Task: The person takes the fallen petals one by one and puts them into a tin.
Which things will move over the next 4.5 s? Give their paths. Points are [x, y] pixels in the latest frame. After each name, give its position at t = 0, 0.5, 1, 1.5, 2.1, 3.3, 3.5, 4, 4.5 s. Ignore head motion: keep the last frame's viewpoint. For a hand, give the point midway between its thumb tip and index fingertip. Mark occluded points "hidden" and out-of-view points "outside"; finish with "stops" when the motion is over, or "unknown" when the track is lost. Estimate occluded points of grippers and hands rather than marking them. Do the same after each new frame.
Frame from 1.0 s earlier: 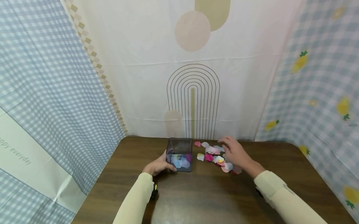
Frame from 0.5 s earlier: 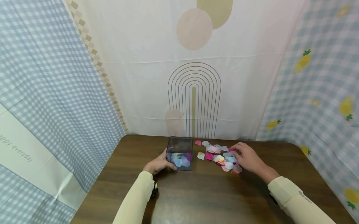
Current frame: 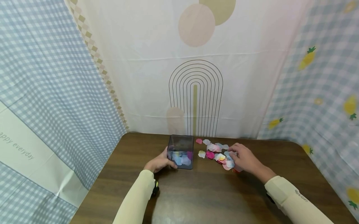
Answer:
pale yellow and magenta petals: [206, 154] [206, 154] [206, 154] [200, 155] [202, 156] [211, 144] [213, 143] [210, 144] [195, 139]
right hand: [230, 152] [215, 154] [204, 155] [205, 157] [207, 157] [212, 144] [214, 143] [211, 143] [196, 139]

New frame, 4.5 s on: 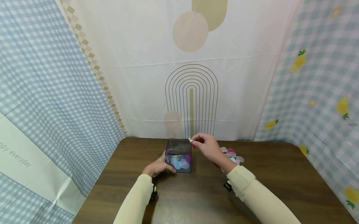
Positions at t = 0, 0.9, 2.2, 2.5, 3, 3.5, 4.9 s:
pale yellow and magenta petals: [192, 142] [177, 146] [175, 150] [185, 164] stops
right hand: [193, 142] [180, 147] [179, 150] [179, 150] [178, 149] [179, 149] [209, 146]

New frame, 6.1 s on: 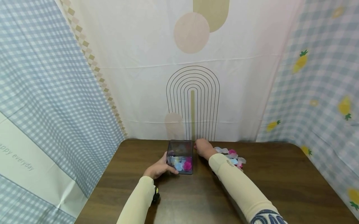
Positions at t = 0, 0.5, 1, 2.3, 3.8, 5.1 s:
pink and white petals: [195, 146] hidden hidden [202, 142] [181, 146] [179, 149]
right hand: [199, 149] [198, 151] [198, 154] [203, 141] [181, 145] [182, 149]

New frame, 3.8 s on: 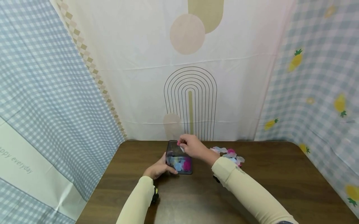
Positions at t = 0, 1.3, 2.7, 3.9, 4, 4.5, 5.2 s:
pink and white petals: [180, 146] [178, 149] [178, 151] [186, 166] stops
right hand: [180, 145] [181, 149] [180, 151] [178, 149] [178, 148] [209, 141] [230, 155]

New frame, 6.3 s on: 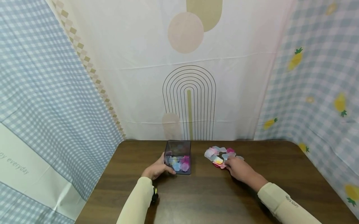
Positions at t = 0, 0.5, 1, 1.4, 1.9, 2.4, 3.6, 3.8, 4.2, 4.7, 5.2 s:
pink and light blue petals: [224, 165] [224, 162] [226, 161] [225, 159] [212, 152] [194, 144] [179, 148] [177, 148] [177, 151] stops
right hand: [226, 167] [227, 164] [227, 161] [226, 159] [212, 151] [195, 143] [180, 146] [178, 148] stops

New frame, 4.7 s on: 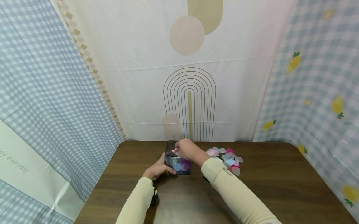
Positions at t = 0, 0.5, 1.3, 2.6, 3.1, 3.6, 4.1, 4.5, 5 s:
pink and light blue petals: [176, 152] [176, 153] [176, 159] stops
right hand: [178, 151] [178, 151] [176, 150] [176, 148] [216, 142] [233, 156] [232, 163] [234, 172] [234, 168]

